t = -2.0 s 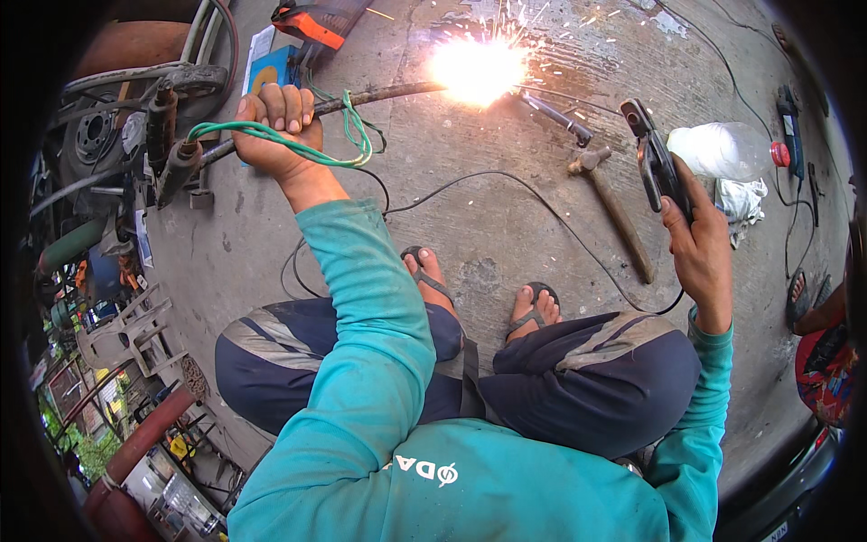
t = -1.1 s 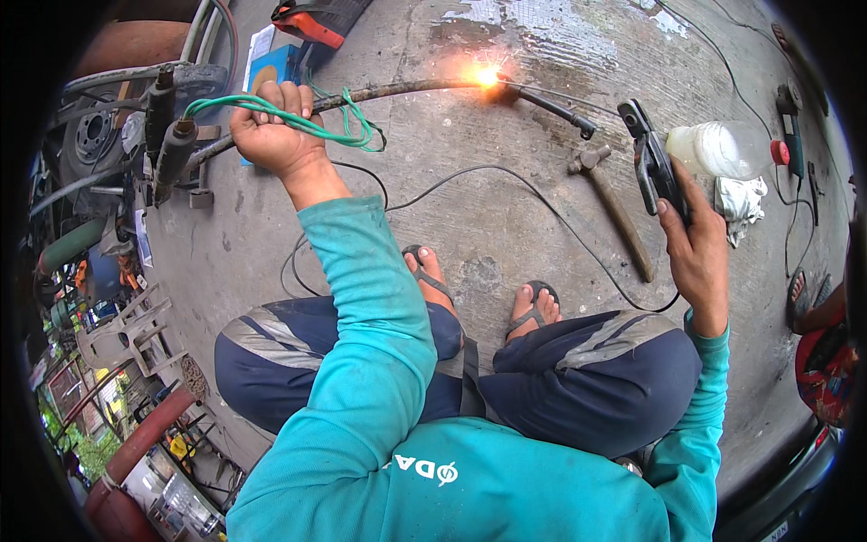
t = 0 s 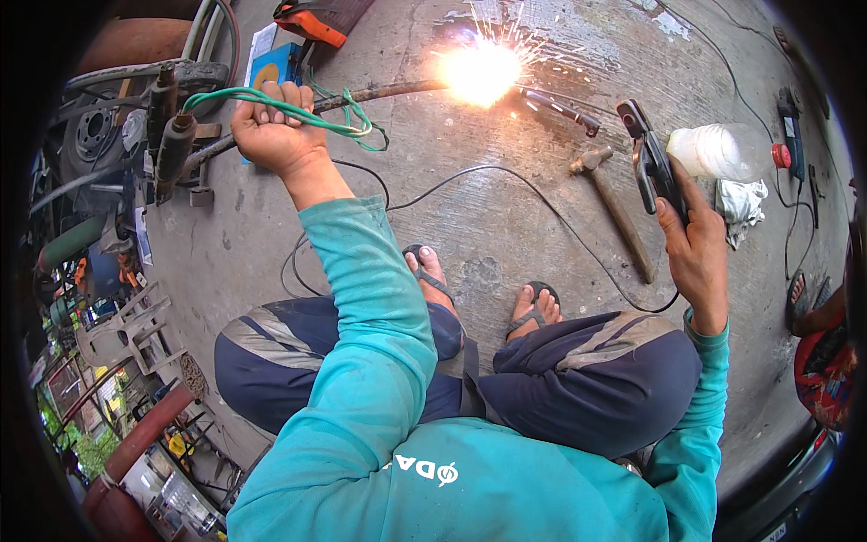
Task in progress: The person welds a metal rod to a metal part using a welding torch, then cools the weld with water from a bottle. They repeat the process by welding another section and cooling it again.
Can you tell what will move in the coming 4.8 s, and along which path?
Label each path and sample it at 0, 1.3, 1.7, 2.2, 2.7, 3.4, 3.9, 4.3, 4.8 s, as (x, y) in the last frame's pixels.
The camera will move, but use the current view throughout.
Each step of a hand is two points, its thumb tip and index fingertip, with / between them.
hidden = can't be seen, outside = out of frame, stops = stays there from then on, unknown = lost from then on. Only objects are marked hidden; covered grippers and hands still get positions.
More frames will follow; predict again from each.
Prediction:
left hand: (241, 98)/(259, 125) (249, 98)/(258, 124) (256, 99)/(260, 123) (236, 106)/(256, 125) (230, 135)/(255, 139) (230, 120)/(261, 135) (236, 121)/(261, 136) stops

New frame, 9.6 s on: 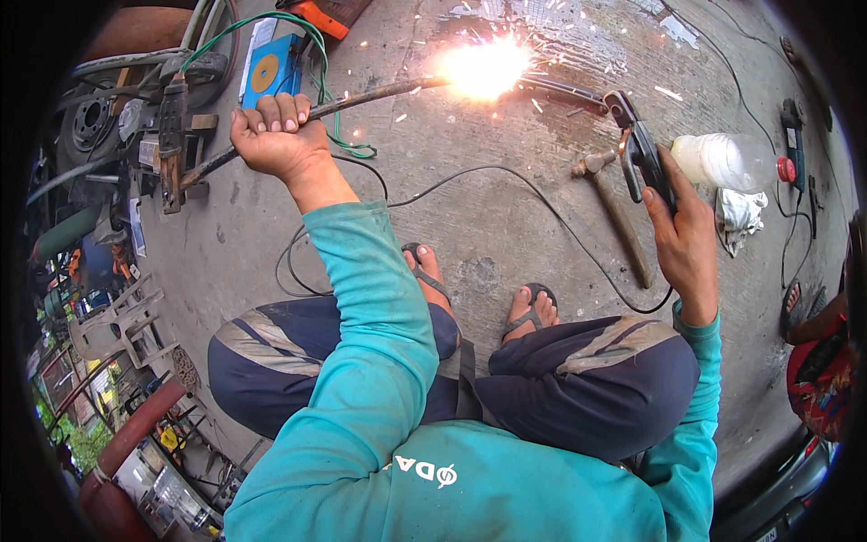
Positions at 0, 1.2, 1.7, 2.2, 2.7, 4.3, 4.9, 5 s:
long metal rod with black jointed end: (389, 89) (421, 25) (429, 17) (414, 21) (421, 23) (479, 41) stops
black welding electrode holder: (641, 154) (696, 345) (667, 346) (655, 348) (636, 352) stops
plastic water bottle with red cap: (729, 161) (729, 161) (729, 161) (729, 161) (729, 161) (643, 161) (647, 149) (646, 149)
left hand: (237, 113)/(259, 132) outside outside outside outside (342, 38)/(356, 47) (353, 41)/(361, 52) (353, 41)/(362, 51)
right hand: (651, 187)/(661, 146) (669, 333)/(664, 341) (637, 337)/(645, 342) (646, 365)/(657, 376) (704, 178)/(752, 189) (629, 166)/(665, 149) (636, 149)/(670, 133) (637, 149)/(670, 133)

